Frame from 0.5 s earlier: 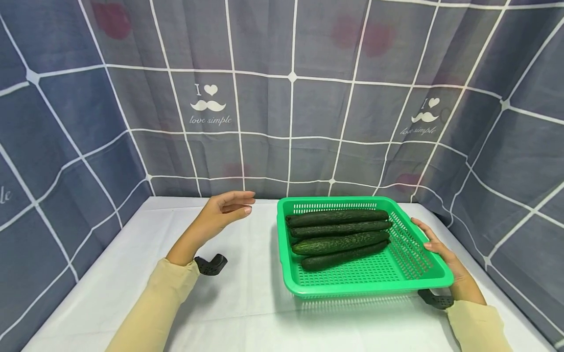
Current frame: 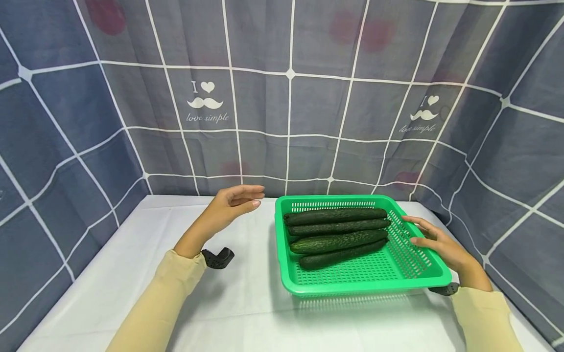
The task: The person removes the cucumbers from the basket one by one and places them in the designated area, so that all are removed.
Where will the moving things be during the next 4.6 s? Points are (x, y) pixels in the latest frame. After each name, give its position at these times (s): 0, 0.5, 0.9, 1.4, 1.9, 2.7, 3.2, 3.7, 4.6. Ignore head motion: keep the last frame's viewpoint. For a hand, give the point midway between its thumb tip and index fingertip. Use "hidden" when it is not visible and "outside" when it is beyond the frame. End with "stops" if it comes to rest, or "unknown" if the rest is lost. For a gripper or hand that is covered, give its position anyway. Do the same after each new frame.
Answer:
left hand: (259, 198) (274, 196) (291, 193) (309, 186) (331, 180) (342, 184) (347, 195) (345, 209) (343, 216)

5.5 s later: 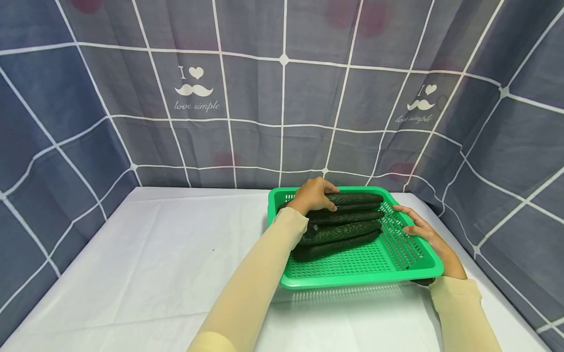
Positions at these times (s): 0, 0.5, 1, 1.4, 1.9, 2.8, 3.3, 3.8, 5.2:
dark green cucumber: (332, 199) (333, 193) (318, 192) (300, 193) (270, 191) (215, 192) (206, 202) (214, 212) (216, 215)
left hand: (338, 202) (340, 195) (323, 195) (305, 196) (273, 195) (219, 196) (210, 204) (217, 215) (219, 218)

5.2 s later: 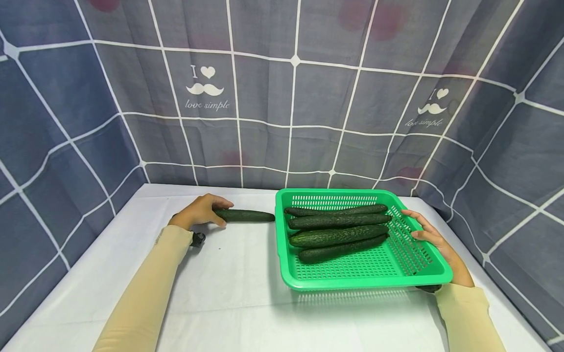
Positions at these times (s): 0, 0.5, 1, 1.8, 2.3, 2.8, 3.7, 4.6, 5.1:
left hand: (225, 217) (225, 213) (230, 205) (253, 185) (277, 179) (307, 172) (357, 180) (359, 213) (347, 218)

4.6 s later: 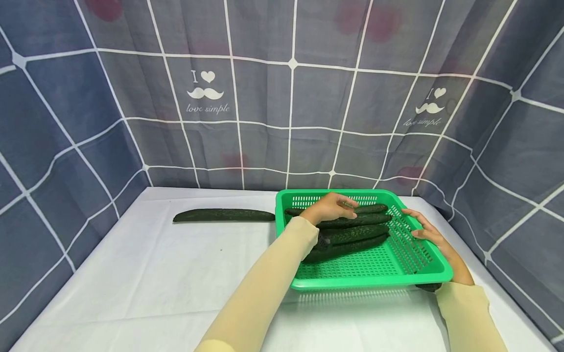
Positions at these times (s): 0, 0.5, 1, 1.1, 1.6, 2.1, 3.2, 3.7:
dark green cucumber: (339, 221) (339, 221) (339, 221) (339, 221) (339, 220) (341, 212) (351, 202) (337, 200)
left hand: (358, 212) (347, 218) (341, 224) (341, 224) (341, 221) (345, 214) (351, 205) (336, 202)

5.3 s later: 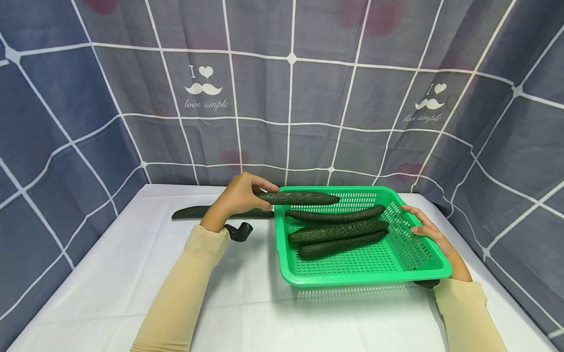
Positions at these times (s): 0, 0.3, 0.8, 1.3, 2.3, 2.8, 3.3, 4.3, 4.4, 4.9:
dark green cucumber: (275, 198) (266, 200) (245, 202) (224, 203) (208, 207) (214, 211) (218, 213) (220, 217) stops
left hand: (272, 201) (263, 202) (242, 203) (221, 205) (205, 209) (212, 214) (218, 216) (220, 221) (220, 221) (222, 215)

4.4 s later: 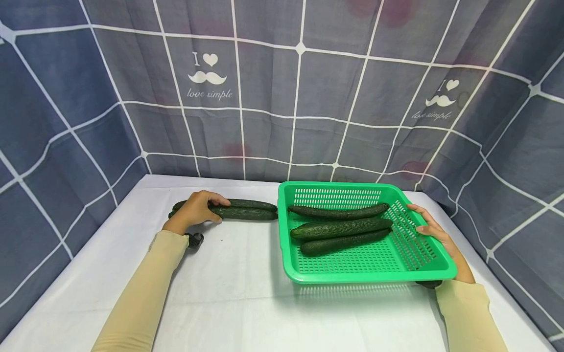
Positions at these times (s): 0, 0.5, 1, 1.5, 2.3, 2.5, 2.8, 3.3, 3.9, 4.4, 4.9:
left hand: (222, 215) (224, 209) (232, 197) (249, 193) (278, 184) (285, 183) (299, 182) (323, 184) (347, 183) (358, 183) (368, 185)

